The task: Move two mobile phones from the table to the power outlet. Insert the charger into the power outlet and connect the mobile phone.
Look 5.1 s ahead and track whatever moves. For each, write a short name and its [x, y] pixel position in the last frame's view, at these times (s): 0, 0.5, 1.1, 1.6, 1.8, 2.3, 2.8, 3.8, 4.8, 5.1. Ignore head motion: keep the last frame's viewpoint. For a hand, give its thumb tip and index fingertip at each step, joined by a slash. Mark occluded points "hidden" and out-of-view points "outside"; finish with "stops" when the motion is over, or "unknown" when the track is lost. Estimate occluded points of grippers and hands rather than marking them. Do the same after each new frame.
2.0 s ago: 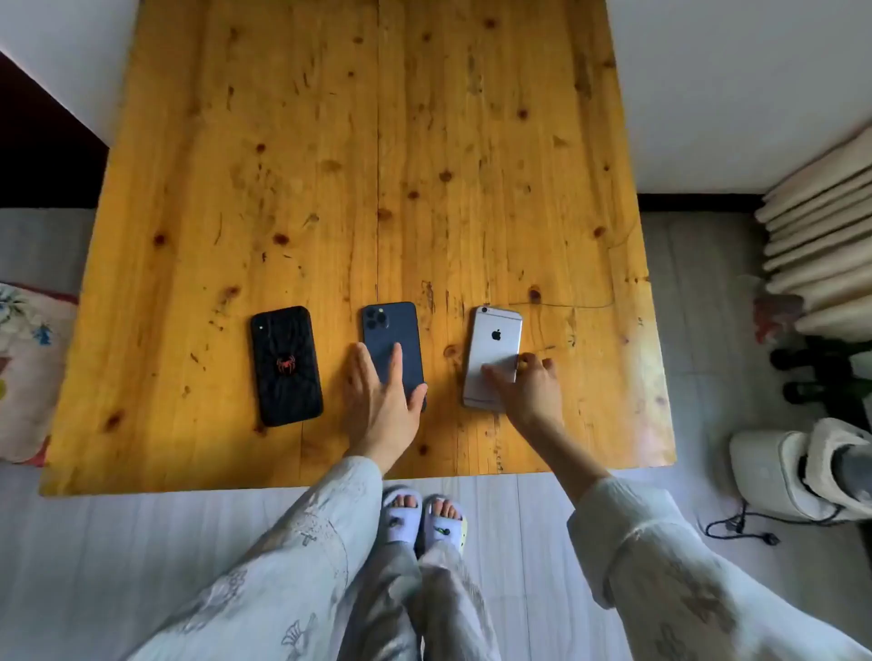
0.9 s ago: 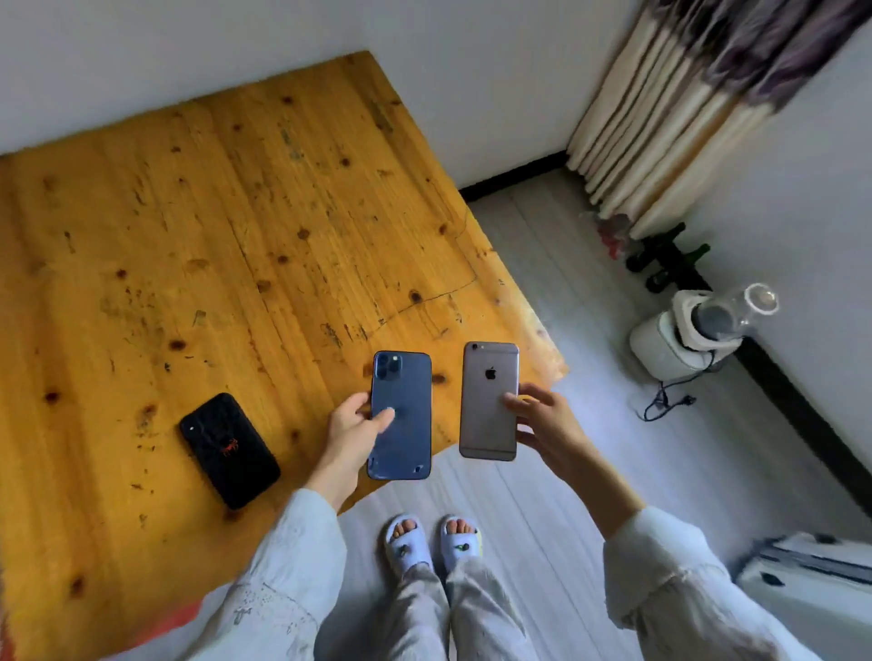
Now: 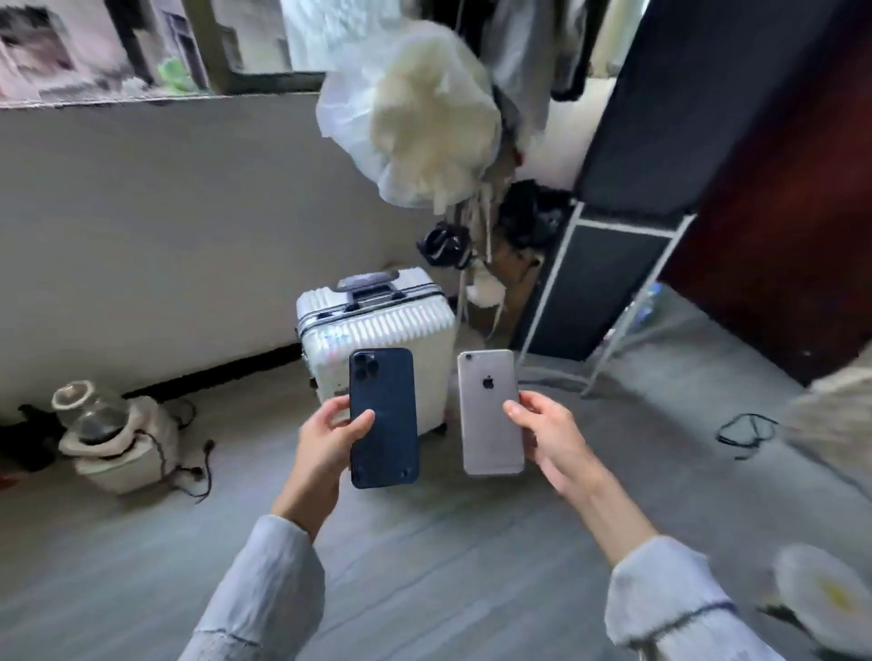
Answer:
dark blue phone: [383, 417] [720, 331] outside outside outside outside outside outside stops
silver phone: [490, 412] [827, 376] outside outside outside outside outside outside stops
black multi-head charging cable: [745, 432] [745, 432] [745, 432] [745, 432] [745, 432] [745, 432] [745, 432] [745, 432] [777, 390] [793, 388]
left hand: [373, 414]/[370, 399] [712, 326]/[717, 320] outside outside outside outside outside outside outside outside
right hand: [506, 404]/[496, 396] [844, 377]/[830, 379] outside outside outside outside outside outside outside outside

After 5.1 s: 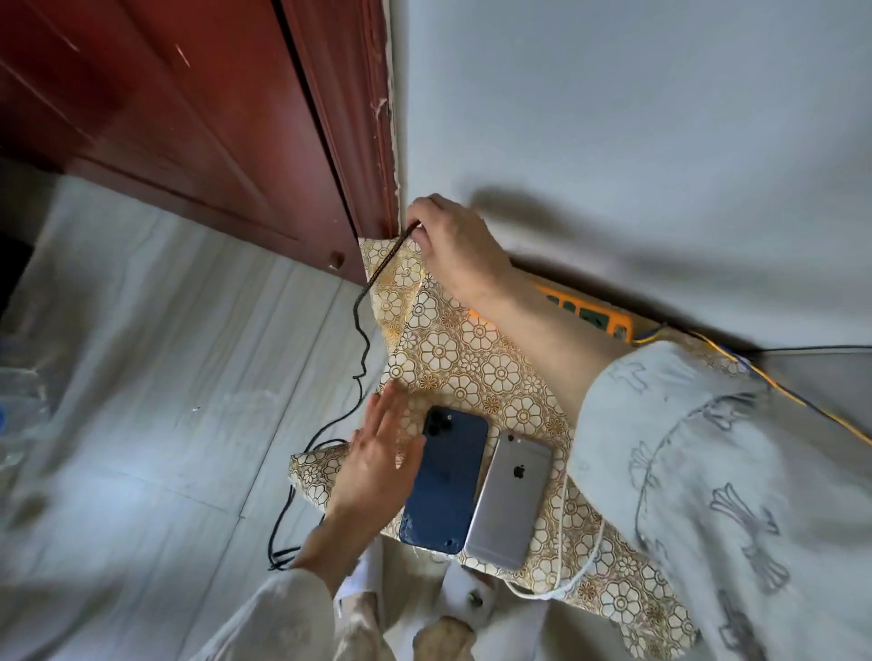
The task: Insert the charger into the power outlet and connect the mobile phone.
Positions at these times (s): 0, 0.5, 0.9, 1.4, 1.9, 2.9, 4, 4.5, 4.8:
small white charger plug: hidden [419, 227] [361, 338] [488, 313] [536, 296] [517, 295] stops
black multi-head charging cable: [360, 320] [307, 265] [339, 306] [399, 314] [484, 379] [467, 379] [420, 408] [392, 458] [450, 526]
left hand: [424, 431]/[410, 379] [322, 328]/[269, 280] [279, 332]/[306, 338] [333, 370]/[343, 362] [436, 488]/[410, 383] [431, 488]/[407, 389] [379, 445]/[394, 405] [410, 426]/[415, 445] [400, 461]/[444, 457]
right hand: [423, 227]/[410, 217] [337, 226]/[329, 219] [370, 283]/[366, 274] [492, 260]/[492, 269] [582, 282]/[560, 275] [513, 298]/[521, 267] [506, 388]/[525, 343] [345, 570]/[362, 492] [390, 635]/[365, 643]

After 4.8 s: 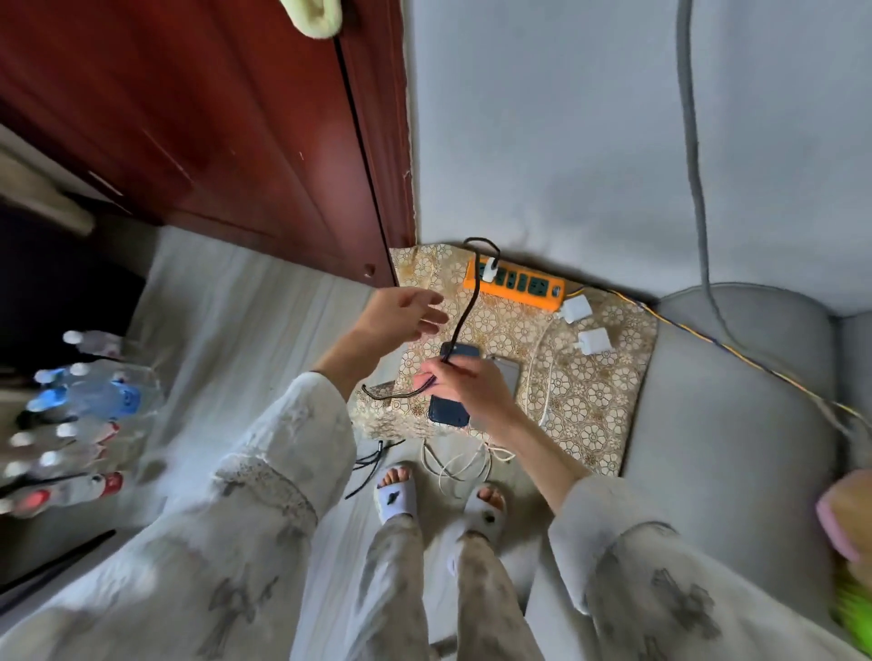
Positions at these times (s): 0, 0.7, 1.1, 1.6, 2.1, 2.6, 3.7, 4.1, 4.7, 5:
black multi-head charging cable: [451, 343] [387, 266] [392, 146] [500, 52] outside outside outside [436, 36] [565, 57] [572, 121]
left hand: [430, 294]/[445, 302] [371, 130]/[409, 172] outside outside [425, 17]/[489, 45] unknown
right hand: [430, 367]/[421, 377] [451, 328]/[433, 291] [377, 356]/[374, 291] [457, 123]/[421, 160] outside [494, 215]/[460, 244] outside [686, 177]/[668, 198] [631, 144]/[614, 174] [701, 160]/[703, 130]

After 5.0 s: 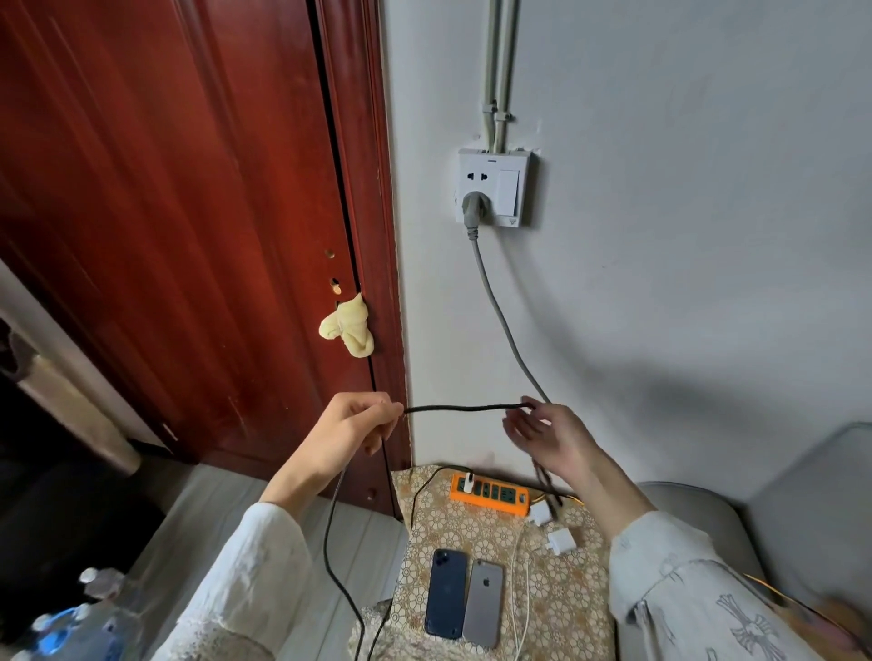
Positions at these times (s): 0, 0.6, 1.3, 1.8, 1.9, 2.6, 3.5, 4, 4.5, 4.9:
dark blue phone: [446, 593] [446, 593] [446, 593] [446, 593] [446, 593] [446, 593] [445, 585] [444, 581] [427, 569] [431, 562]
black multi-head charging cable: [463, 408] [471, 454] [443, 441] [440, 448] [438, 452] [415, 505] [383, 603] [387, 597] [385, 586] [388, 586]
left hand: [404, 402]/[383, 438] [407, 422]/[418, 430] [452, 463]/[460, 450] [450, 456]/[449, 464] [448, 460]/[447, 465] [419, 502]/[426, 509] [368, 604]/[377, 594] [378, 603]/[387, 602] [400, 592]/[408, 585] [397, 585]/[402, 588]
right hand: [527, 414]/[522, 403] [469, 459]/[453, 439] [442, 398]/[463, 429] [438, 410]/[455, 429] [439, 420]/[451, 437] [419, 468]/[427, 485] [423, 583]/[460, 586] [422, 582]/[460, 574] [421, 550]/[431, 566] [419, 550]/[427, 560]

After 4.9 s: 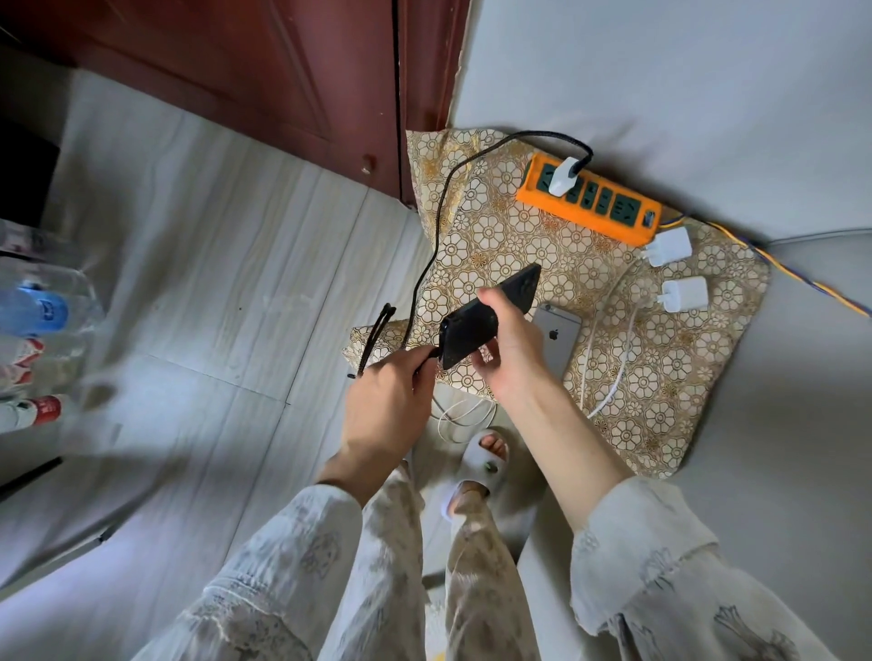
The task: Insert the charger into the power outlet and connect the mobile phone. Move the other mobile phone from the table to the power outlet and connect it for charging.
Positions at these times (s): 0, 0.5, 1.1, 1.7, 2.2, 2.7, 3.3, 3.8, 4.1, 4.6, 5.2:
dark blue phone: [488, 316] [495, 311] [468, 300] [465, 303] [466, 306] [469, 318] stops
black multi-head charging cable: [406, 337] [403, 336] [399, 370] [332, 305] [392, 406] stops
large white charger adapter: [669, 247] [669, 247] [669, 247] [669, 247] [669, 247] [669, 247] [669, 247] [669, 247] [659, 249] [664, 245] [622, 178]
white charging cable: [589, 348] [589, 348] [589, 348] [589, 348] [589, 348] [589, 348] [589, 348] [589, 348] [572, 344] [597, 348] [593, 312]
left hand: [429, 353]/[436, 355] [451, 358]/[454, 358] [371, 392]/[381, 372] [301, 323]/[312, 297] [391, 376]/[406, 324] [398, 401]/[420, 337] [404, 470]/[380, 400] [496, 417]/[482, 360] [502, 354]/[470, 305] [486, 350]/[467, 310] [481, 352]/[465, 309]
right hand: [469, 296]/[478, 310] [476, 295]/[485, 306] [432, 306]/[506, 291] [429, 308]/[510, 287] [441, 333]/[493, 302] [451, 362]/[482, 310] [518, 441]/[537, 360] [655, 321]/[657, 279] [669, 266]/[675, 231] [663, 269]/[666, 229] [605, 198]/[618, 163]

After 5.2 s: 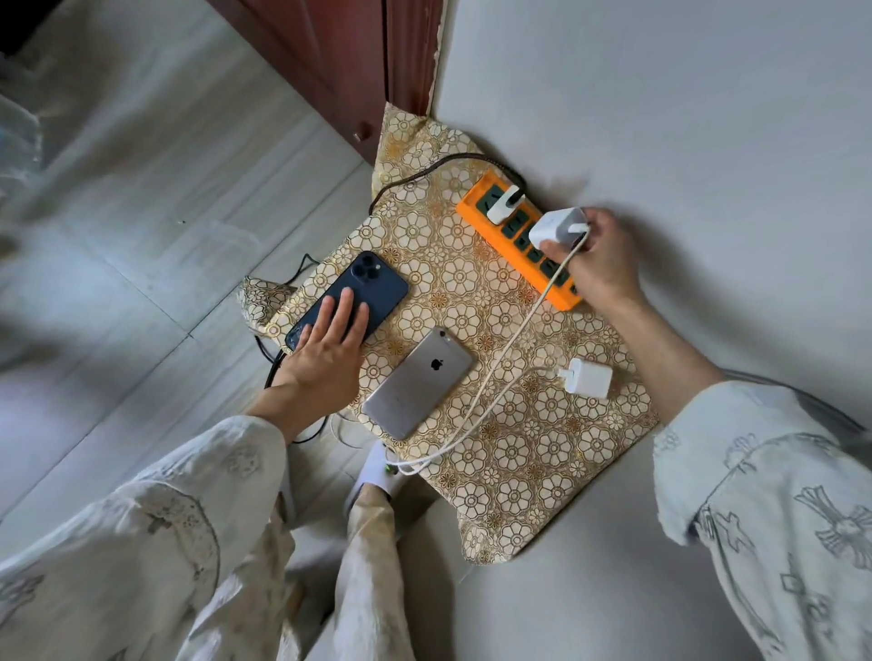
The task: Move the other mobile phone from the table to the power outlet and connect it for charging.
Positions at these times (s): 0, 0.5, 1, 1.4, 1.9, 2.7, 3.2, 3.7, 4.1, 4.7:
large white charger adapter: [559, 229] [537, 226] stops
white charging cable: [497, 361] [488, 356] [489, 361] [477, 365] [454, 428] [286, 367] [326, 597] hidden [506, 590] [523, 416]
left hand: [356, 352]/[359, 301] [355, 352]/[360, 301] [352, 354]/[359, 301] [341, 405]/[370, 377] [398, 482]/[393, 487] outside/[8, 335] unknown
right hand: [538, 244]/[568, 215] [518, 239]/[545, 214] [519, 248]/[551, 215] [461, 376]/[441, 396] [476, 432]/[455, 434] [394, 623]/[373, 592] unknown

